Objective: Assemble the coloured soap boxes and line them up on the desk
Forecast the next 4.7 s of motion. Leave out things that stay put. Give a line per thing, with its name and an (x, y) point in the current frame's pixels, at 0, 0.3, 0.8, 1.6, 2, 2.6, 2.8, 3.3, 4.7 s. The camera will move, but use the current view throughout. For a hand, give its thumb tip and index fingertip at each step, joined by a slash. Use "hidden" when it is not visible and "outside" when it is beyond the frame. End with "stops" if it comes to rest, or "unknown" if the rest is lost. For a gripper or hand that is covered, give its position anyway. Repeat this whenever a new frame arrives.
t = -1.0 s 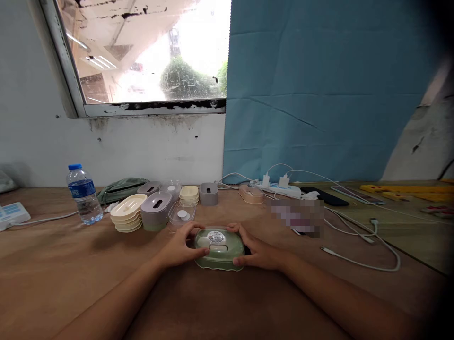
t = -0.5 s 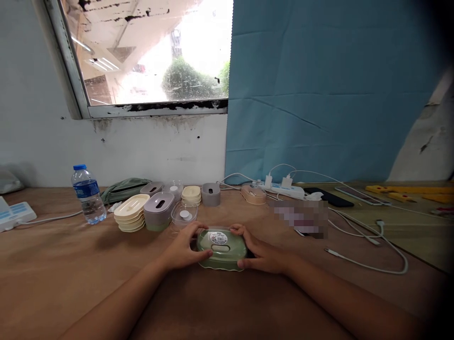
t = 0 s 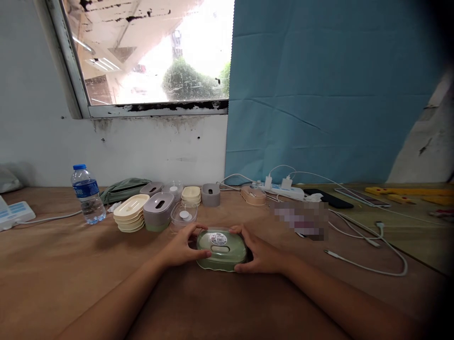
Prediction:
green soap box with clear lid: (221, 249) (222, 250) (251, 181) (255, 187) stops
grey slotted soap box body: (211, 190) (211, 190) (211, 190) (211, 190) (208, 190) (230, 208) (249, 228) (254, 233) (236, 246)
cream soap box base: (191, 192) (191, 192) (191, 192) (191, 192) (191, 192) (191, 192) (191, 192) (195, 191) (232, 269)
left hand: (209, 254)/(208, 231) (206, 239)/(205, 226) (195, 232)/(195, 230) (196, 235)/(198, 234) (192, 234)/(197, 233) (196, 233)/(200, 233) (197, 209)/(201, 205) (200, 196)/(198, 193) (186, 227)/(191, 224)
right hand: (239, 272)/(230, 234) (244, 274)/(228, 233) (249, 191)/(262, 177) (225, 190)/(229, 178) (208, 194)/(209, 190) (231, 224)/(234, 215) (252, 251)/(252, 237) (259, 253)/(258, 240) (254, 276)/(239, 249)

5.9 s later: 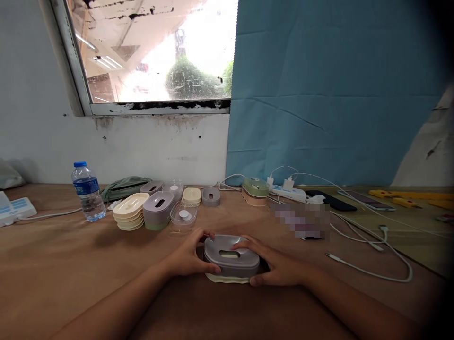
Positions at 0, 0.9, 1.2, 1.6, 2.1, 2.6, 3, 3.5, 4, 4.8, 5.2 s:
clear lid with sticker: (184, 214) (184, 214) (184, 214) (186, 215) (186, 206) (209, 216) (225, 233) (230, 250) stops
left hand: (217, 276)/(215, 240) (216, 283)/(216, 246) (215, 279)/(217, 246) (182, 221)/(189, 215) (183, 214)/(182, 210) (183, 213)/(178, 205) (195, 221)/(192, 217) (206, 233)/(201, 229) (209, 239)/(206, 234) stops
right hand: (254, 287)/(233, 249) (256, 295)/(232, 243) (255, 295)/(234, 238) (254, 290)/(234, 236) (255, 291)/(234, 237) (254, 291)/(235, 235) (246, 274)/(245, 223) (244, 279)/(236, 241) (244, 280)/(235, 243) unknown

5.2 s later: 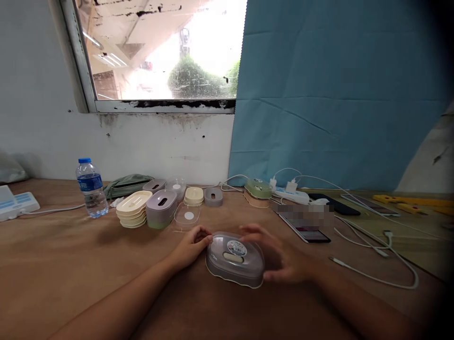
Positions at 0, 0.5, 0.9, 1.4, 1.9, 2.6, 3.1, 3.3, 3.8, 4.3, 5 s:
grey slotted soap box body: (235, 262) (242, 234) (240, 216) (234, 196) stops
cream soap box base: (233, 269) (240, 241) hidden hidden hidden hidden hidden hidden hidden hidden hidden
clear lid with sticker: (236, 253) (242, 228) (240, 211) (235, 192) stops
cream soap box base: (194, 194) (194, 194) (194, 194) (194, 194) (194, 194) (197, 190) (218, 240) (217, 240) (223, 248) (225, 251) (225, 251)
grey slotted soap box body: (213, 195) (213, 195) (213, 195) (213, 195) (213, 195) (213, 195) (213, 195) (213, 195) (212, 196) (225, 218) (227, 238)
left hand: (215, 236)/(212, 236) (216, 243)/(212, 234) (215, 246)/(212, 236) (213, 248)/(213, 238) (189, 227)/(195, 223) (184, 218)/(186, 212) (204, 253)/(209, 247) (204, 256)/(212, 255) (218, 265)/(226, 269) (193, 224)/(191, 214) (200, 242)/(206, 223)
right hand: (263, 273)/(242, 238) (248, 253)/(241, 223) (243, 228)/(247, 212) (233, 203)/(237, 195) (202, 202)/(200, 196) (206, 201)/(204, 200) (239, 238)/(231, 239) (224, 214)/(220, 209) (211, 200)/(212, 196) (245, 235)/(231, 221) (256, 257)/(236, 241)

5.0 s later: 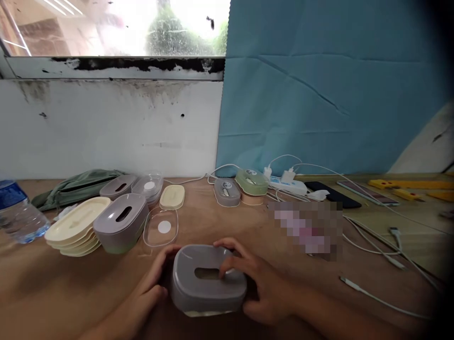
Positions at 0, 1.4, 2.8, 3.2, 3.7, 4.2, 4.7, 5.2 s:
cream soap box base: (207, 304) (206, 303) (200, 305) (195, 324) (197, 325) (193, 328) (194, 333) (192, 333)
grey slotted soap box body: (209, 279) (210, 280) (204, 280) (202, 293) (202, 292) (200, 294) (202, 290) (199, 295)
left hand: (167, 288)/(181, 248) (189, 320)/(194, 263) (178, 318)/(181, 268) (179, 324)/(181, 272) (180, 323)/(187, 271) (180, 327)/(184, 269) (179, 319)/(179, 269) (175, 322)/(181, 267)
right hand: (250, 302)/(222, 280) (244, 328)/(219, 280) (231, 329)/(213, 281) (230, 339)/(211, 284) outside/(211, 292) outside/(208, 282) (224, 333)/(210, 270) outside/(209, 283)

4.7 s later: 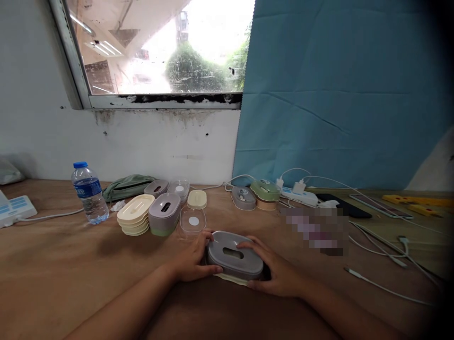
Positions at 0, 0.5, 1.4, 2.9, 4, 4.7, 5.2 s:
cream soap box base: (234, 273) (233, 274) (232, 270) (235, 269) (235, 269) (238, 275) (236, 261)
grey slotted soap box body: (235, 255) (233, 258) (232, 260) (234, 261) (234, 261) (236, 265) (235, 252)
clear lid with sticker: (193, 221) (193, 221) (192, 217) (255, 262) (239, 256) (235, 259) (235, 246)
left hand: (220, 273)/(216, 244) (217, 275)/(217, 243) (205, 242)/(209, 226) (235, 301)/(248, 308) (221, 277)/(215, 234) (220, 278)/(215, 239) (214, 252)/(209, 225)
right hand: (251, 287)/(237, 248) (252, 292)/(237, 257) (254, 291)/(237, 242) (273, 300)/(252, 241) (263, 282)/(251, 241) (256, 288)/(245, 250) (252, 276)/(245, 240)

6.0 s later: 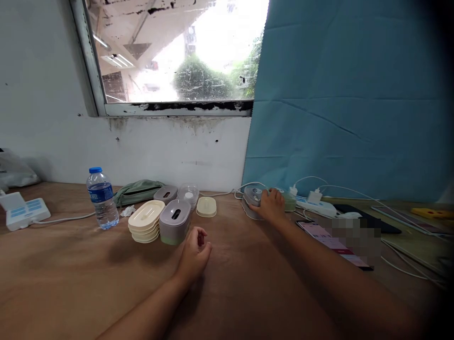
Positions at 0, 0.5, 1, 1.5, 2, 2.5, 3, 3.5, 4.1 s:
cream soap box base: (206, 206) (206, 206) (226, 221) (243, 270) (247, 283) (246, 277) (246, 277) (246, 276) (250, 276)
grey slotted soap box body: (175, 214) (175, 214) (176, 212) (185, 204) (239, 261) (244, 266) stops
clear lid with sticker: (188, 195) (188, 195) (188, 195) (188, 195) (188, 195) (188, 195) (191, 196) (188, 195) (221, 219)
left hand: (207, 243)/(207, 238) (200, 237)/(203, 233) (184, 225)/(182, 214) (193, 227)/(195, 219) (227, 278)/(226, 261) (225, 273)/(229, 258) (188, 203)/(195, 193) (191, 196)/(188, 188) (196, 215)/(191, 211)
right hand: (252, 202)/(262, 192) (211, 218)/(209, 213) (239, 239)/(234, 235) (268, 260)/(257, 262) (272, 291)/(257, 253) (267, 302)/(253, 264) (270, 306)/(251, 257) (270, 306)/(251, 254) (267, 289)/(264, 240)

